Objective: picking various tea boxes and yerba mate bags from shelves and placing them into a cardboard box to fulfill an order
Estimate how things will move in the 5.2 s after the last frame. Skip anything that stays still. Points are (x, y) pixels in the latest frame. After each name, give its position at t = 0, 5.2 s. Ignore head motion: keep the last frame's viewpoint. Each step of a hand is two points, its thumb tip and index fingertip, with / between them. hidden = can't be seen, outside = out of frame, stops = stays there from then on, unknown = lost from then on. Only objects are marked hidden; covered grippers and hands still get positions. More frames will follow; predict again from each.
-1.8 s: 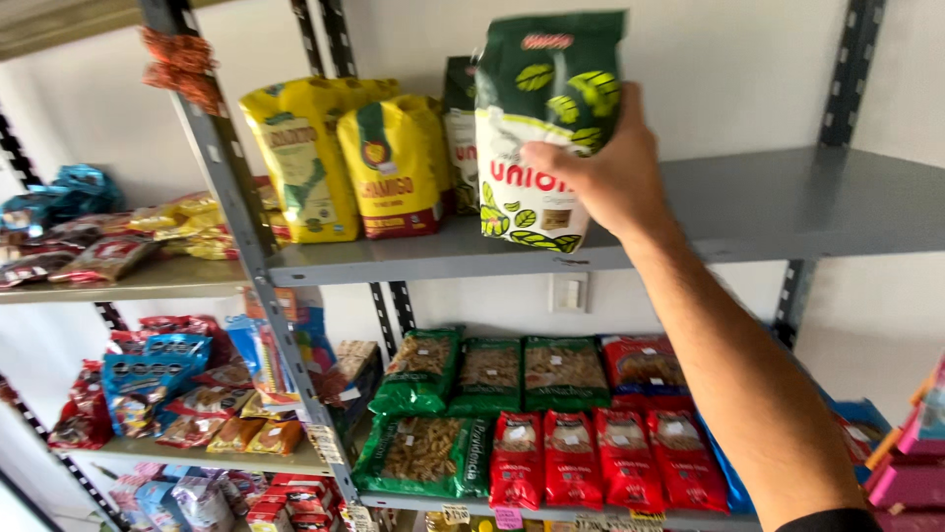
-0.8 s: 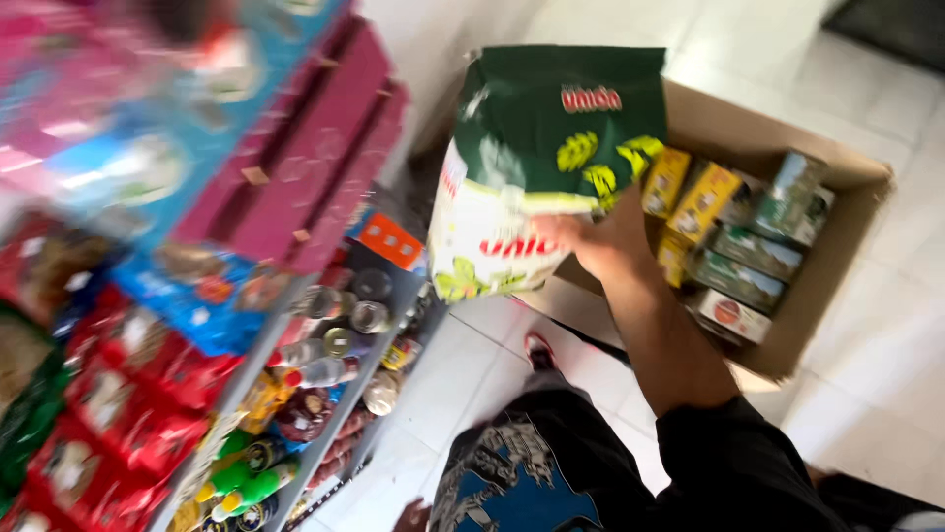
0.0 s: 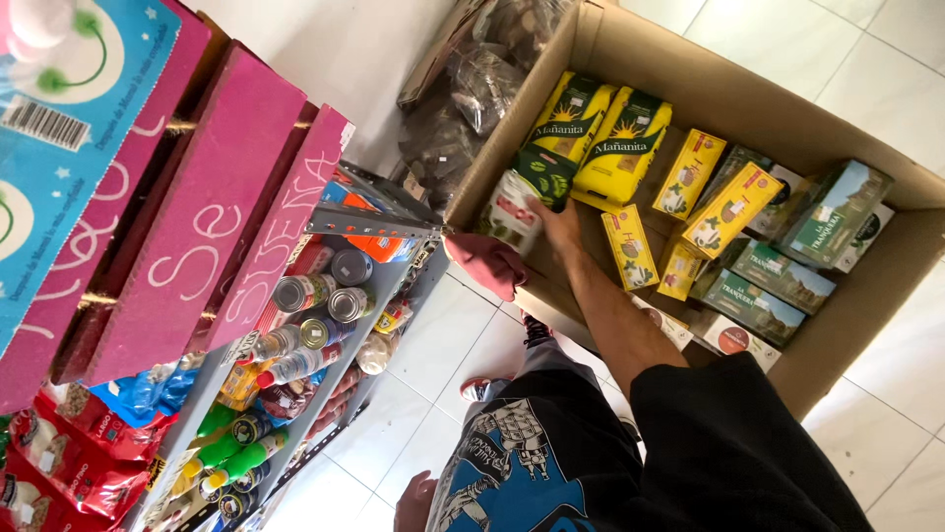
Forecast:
right hand: (527, 199)/(547, 191) (595, 212)/(622, 208)

